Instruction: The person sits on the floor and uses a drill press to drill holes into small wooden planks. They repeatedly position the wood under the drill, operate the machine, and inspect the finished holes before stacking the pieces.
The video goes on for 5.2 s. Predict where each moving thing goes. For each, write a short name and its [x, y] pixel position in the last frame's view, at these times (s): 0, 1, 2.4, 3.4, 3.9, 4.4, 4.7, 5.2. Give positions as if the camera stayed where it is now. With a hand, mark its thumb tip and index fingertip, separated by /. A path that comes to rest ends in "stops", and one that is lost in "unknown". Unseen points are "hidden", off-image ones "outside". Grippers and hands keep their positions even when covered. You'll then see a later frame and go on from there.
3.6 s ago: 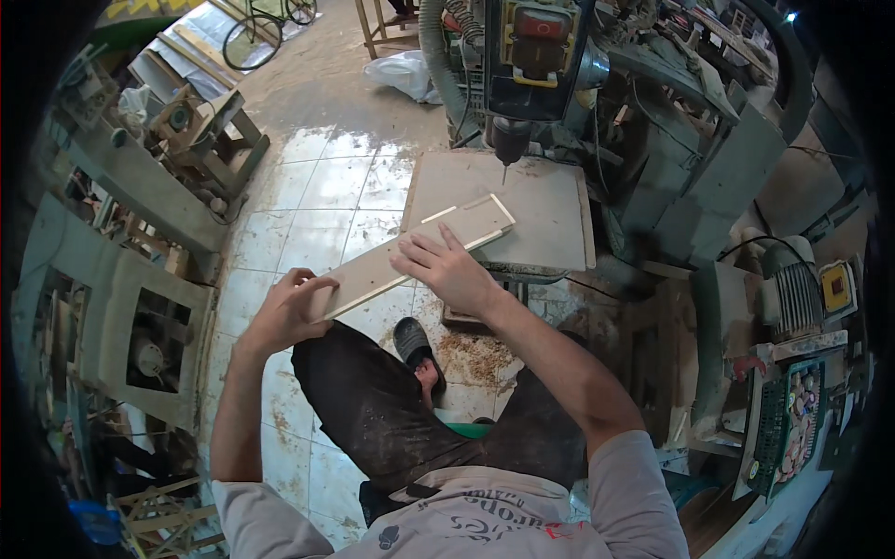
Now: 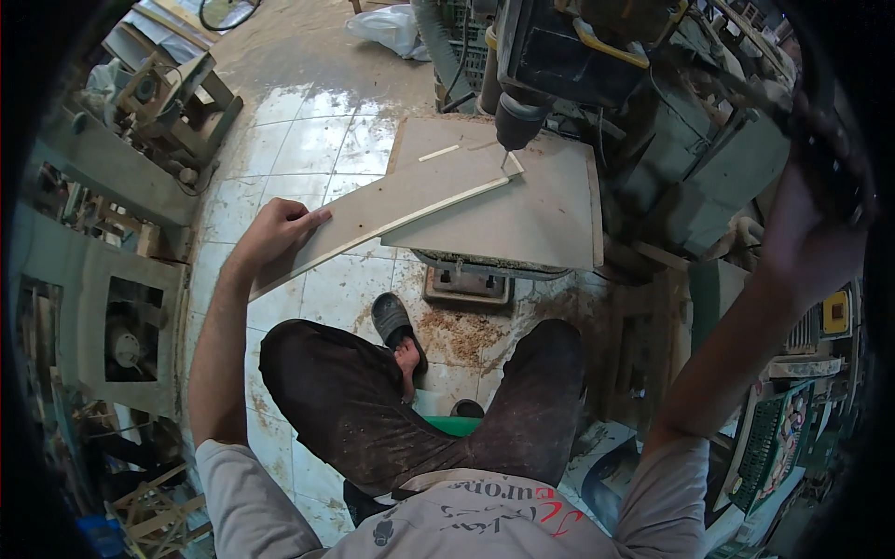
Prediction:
wooden drilling jig with edge strips: [385, 212] [388, 208] [502, 197] [497, 182] stops
thin wooden plank: [387, 219] [390, 212] [502, 197] [497, 182] stops
drill press feed lever with black grip: [797, 133] hidden hidden hidden [766, 8] [778, 34] [784, 51] [748, 179]
left hand: [327, 214]/[305, 234] [324, 218]/[303, 235] [470, 209]/[459, 154] [475, 201]/[459, 158] stops

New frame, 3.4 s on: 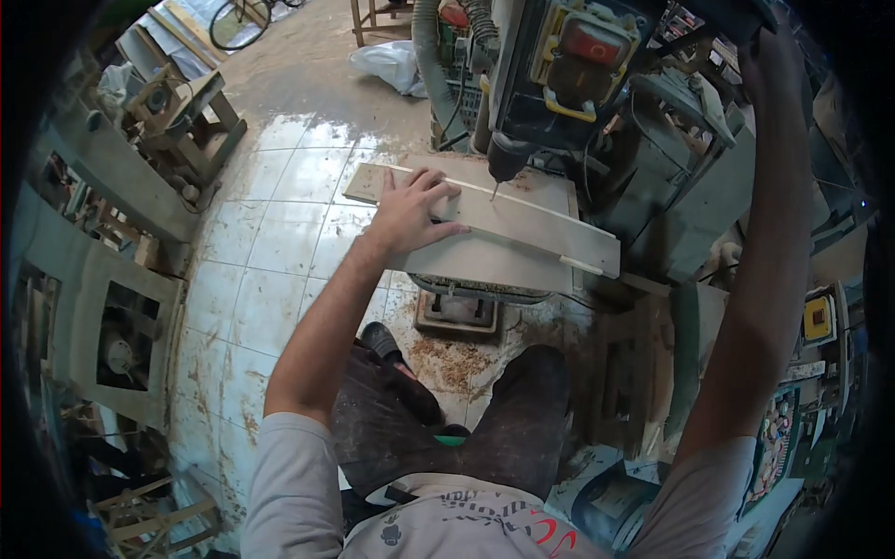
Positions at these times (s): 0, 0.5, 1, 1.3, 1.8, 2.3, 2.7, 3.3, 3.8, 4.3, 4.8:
wooden drilling jig with edge strips: [484, 215] [480, 214] [481, 216] [480, 215] [480, 216] [481, 215] [492, 212] [499, 198] stops
thin wooden plank: [484, 215] [480, 214] [481, 216] [480, 215] [480, 216] [481, 215] [492, 212] [499, 198] stops
drill press feed lever with black grip: [713, 20] [722, 40] [731, 63] [735, 78] [700, 197] [710, 190] [701, 29] [710, 41] [725, 52] [733, 91] [690, 203]
left hand: [464, 232]/[450, 193] [461, 233]/[449, 196] [463, 233]/[450, 197] [463, 233]/[449, 197] [461, 234]/[448, 197] [462, 232]/[451, 196] [461, 228]/[455, 192] [489, 218]/[473, 187] stops

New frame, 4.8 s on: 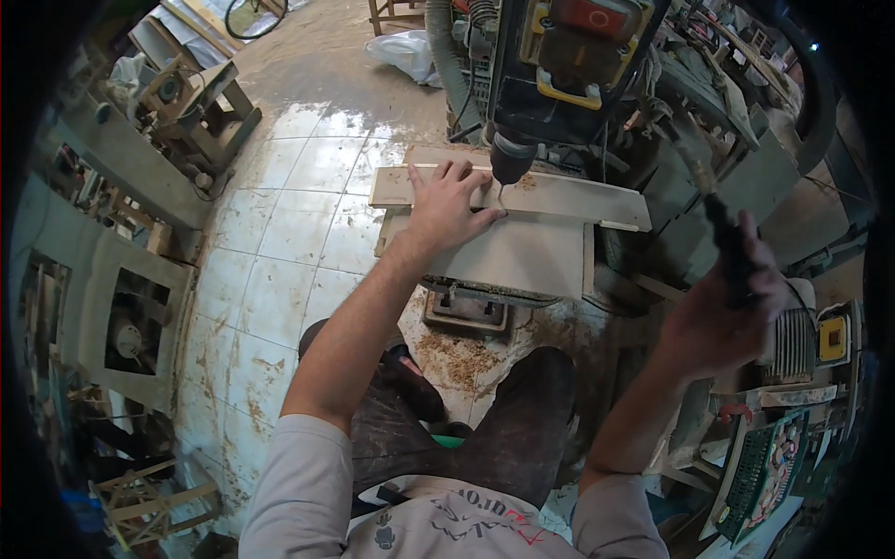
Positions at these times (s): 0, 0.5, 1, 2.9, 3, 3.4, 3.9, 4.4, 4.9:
wooden drilling jig with edge strips: [510, 194] [514, 193] [469, 211] [372, 251] [368, 252] [374, 250] stops
thin wooden plank: [510, 194] [514, 193] [469, 211] [372, 251] [368, 252] [374, 250] stops
drill press feed lever with black grip: [716, 212] [764, 143] [728, 10] hidden hidden hidden [768, 91] [710, 214] [754, 165]
left hand: [499, 213]/[482, 182] [498, 215]/[484, 181] [447, 238]/[427, 204] [439, 242]/[437, 207] stops
right hand: [769, 311]/[753, 279] [841, 170]/[819, 159] unknown

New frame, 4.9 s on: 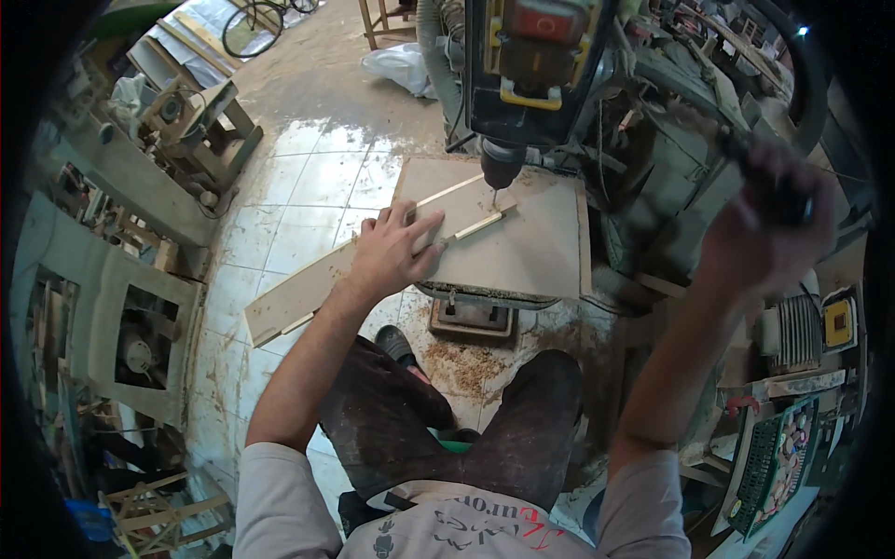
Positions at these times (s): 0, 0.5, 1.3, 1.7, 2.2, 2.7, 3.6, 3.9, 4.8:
wooden drilling jig with edge strips: [378, 256] [366, 259] [564, 338] [544, 387] [511, 396] [487, 431] [467, 411] [390, 370] [400, 395]
thin wooden plank: [378, 256] [359, 266] [580, 299] [555, 376] [518, 396] [499, 428] [523, 439] [634, 407] [642, 538]
drill press feed lever with black grip: [734, 148] [690, 33] hidden hidden hidden hidden hidden hidden hidden
left hand: [437, 252]/[437, 217] [431, 252]/[429, 222] [557, 387]/[583, 310] [544, 410]/[567, 344] [520, 412]/[539, 351] [524, 440]/[526, 325] [484, 432]/[476, 314] [416, 399]/[362, 277] [380, 396]/[341, 308]
right hand: [816, 190]/[787, 166] [672, 31]/[689, 9] [723, 305]/[730, 234] [662, 376]/[683, 284] [621, 410]/[643, 305] [528, 425]/[557, 327] [559, 479]/[610, 379] [709, 454]/[766, 375] [610, 464]/[638, 463]

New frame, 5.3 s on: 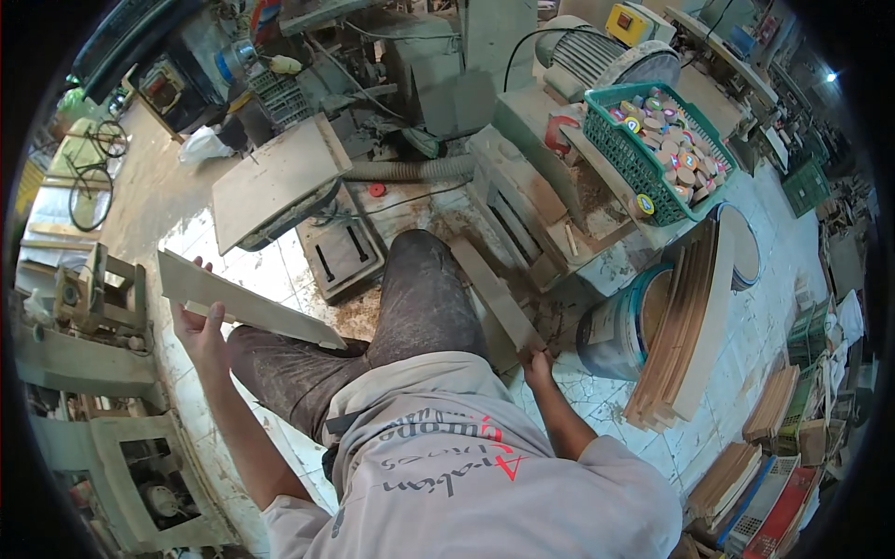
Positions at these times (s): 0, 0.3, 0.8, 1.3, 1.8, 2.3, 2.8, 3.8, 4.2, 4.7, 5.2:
wooden drilling jig with edge strips: [245, 305] [243, 306] [245, 302] [243, 305] [244, 300] [247, 302] [236, 296] [227, 275] [228, 267] [244, 248] [248, 240]
thin wooden plank: [710, 321] [710, 321] [710, 321] [710, 321] [710, 321] [723, 312] [736, 246] [168, 197] [181, 195] [230, 210] [234, 204]
left hand: [215, 300]/[180, 266] [213, 301]/[176, 267] [213, 295]/[178, 261] [206, 290]/[180, 257] [195, 293]/[170, 261] [206, 302]/[179, 267] [190, 311]/[166, 267] [179, 275]/[214, 203] [180, 265]/[216, 195] [182, 242]/[225, 178] [185, 233]/[231, 172]
right hand: [530, 347]/[533, 336] [528, 343]/[532, 333] [530, 347]/[532, 336] [520, 366]/[538, 360] [681, 303]/[693, 297] [720, 335]/[731, 329] [747, 303]/[713, 263] [292, 292]/[268, 242] [290, 293]/[271, 242] [299, 281]/[287, 232] [298, 270]/[286, 224]

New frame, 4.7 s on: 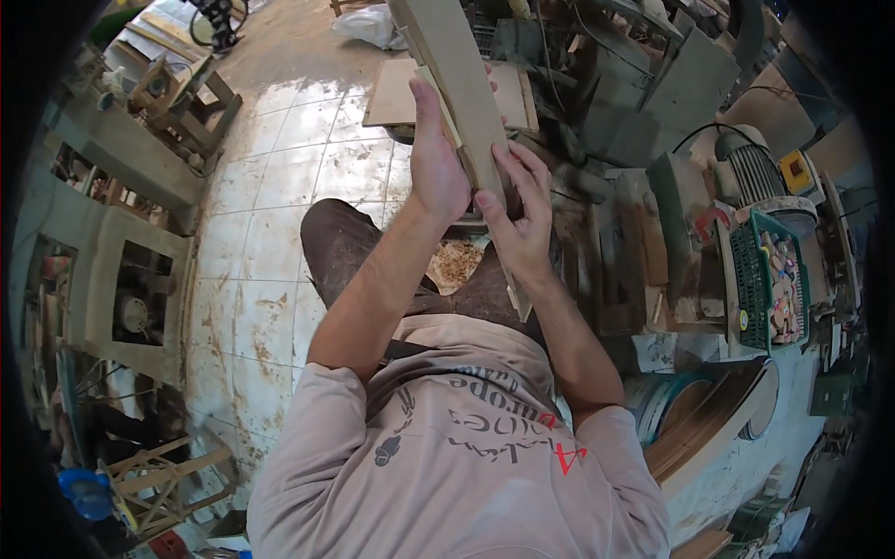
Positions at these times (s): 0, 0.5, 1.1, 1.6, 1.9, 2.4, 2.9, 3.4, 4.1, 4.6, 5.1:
wooden drilling jig with edge strips: [450, 133] [455, 128] [455, 127] [446, 134] [418, 176] [413, 212] [425, 227] [426, 222] [417, 188] [408, 215] [392, 207]
thin wooden plank: [461, 91] [465, 88] [464, 90] [460, 109] [403, 143] [389, 183] [407, 205] [410, 204] [423, 175] [404, 221] [387, 217]
left hand: [402, 81]/[472, 60] [407, 76]/[478, 59] [407, 75]/[475, 59] [395, 81]/[462, 58] [322, 125]/[383, 79] [300, 157]/[337, 112] [299, 160]/[337, 116] [302, 157]/[345, 113] [334, 145]/[396, 97] [330, 205]/[369, 150] [241, 169]/[271, 127]
right hand: [473, 197]/[494, 149] [476, 188]/[494, 141] [481, 204]/[500, 161] [484, 234]/[521, 185] [455, 257]/[499, 211] [442, 272]/[482, 228] [450, 278]/[487, 236] [463, 287]/[496, 246] [484, 291]/[523, 248] [518, 295]/[519, 287] [541, 296]/[548, 285]

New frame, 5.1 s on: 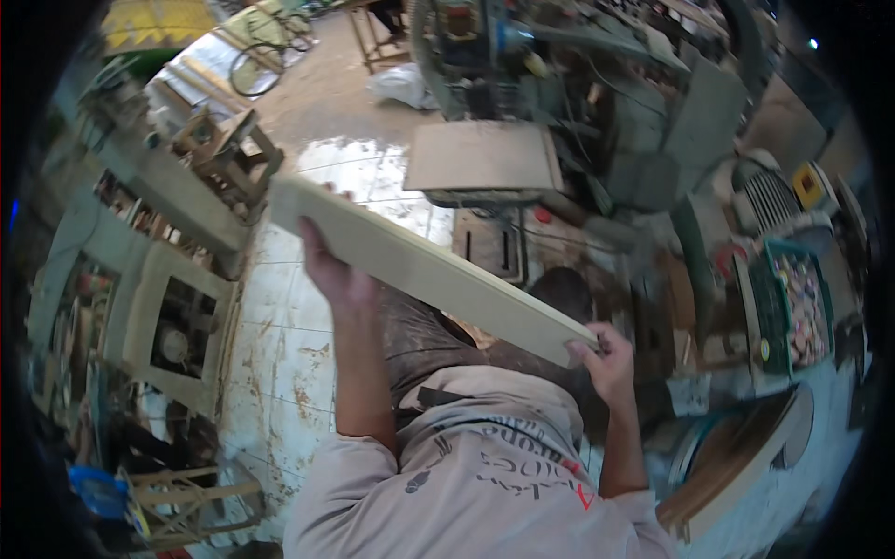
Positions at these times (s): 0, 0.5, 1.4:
wooden drilling jig with edge strips: [431, 268] [445, 295] [460, 290]
thin wooden plank: [427, 277] [436, 306] [459, 283]
left hand: [295, 228]/[321, 192] [277, 242]/[285, 210] [329, 227]/[335, 216]
right hand: [569, 347]/[576, 336] [560, 368]/[563, 343] [603, 319]/[579, 318]

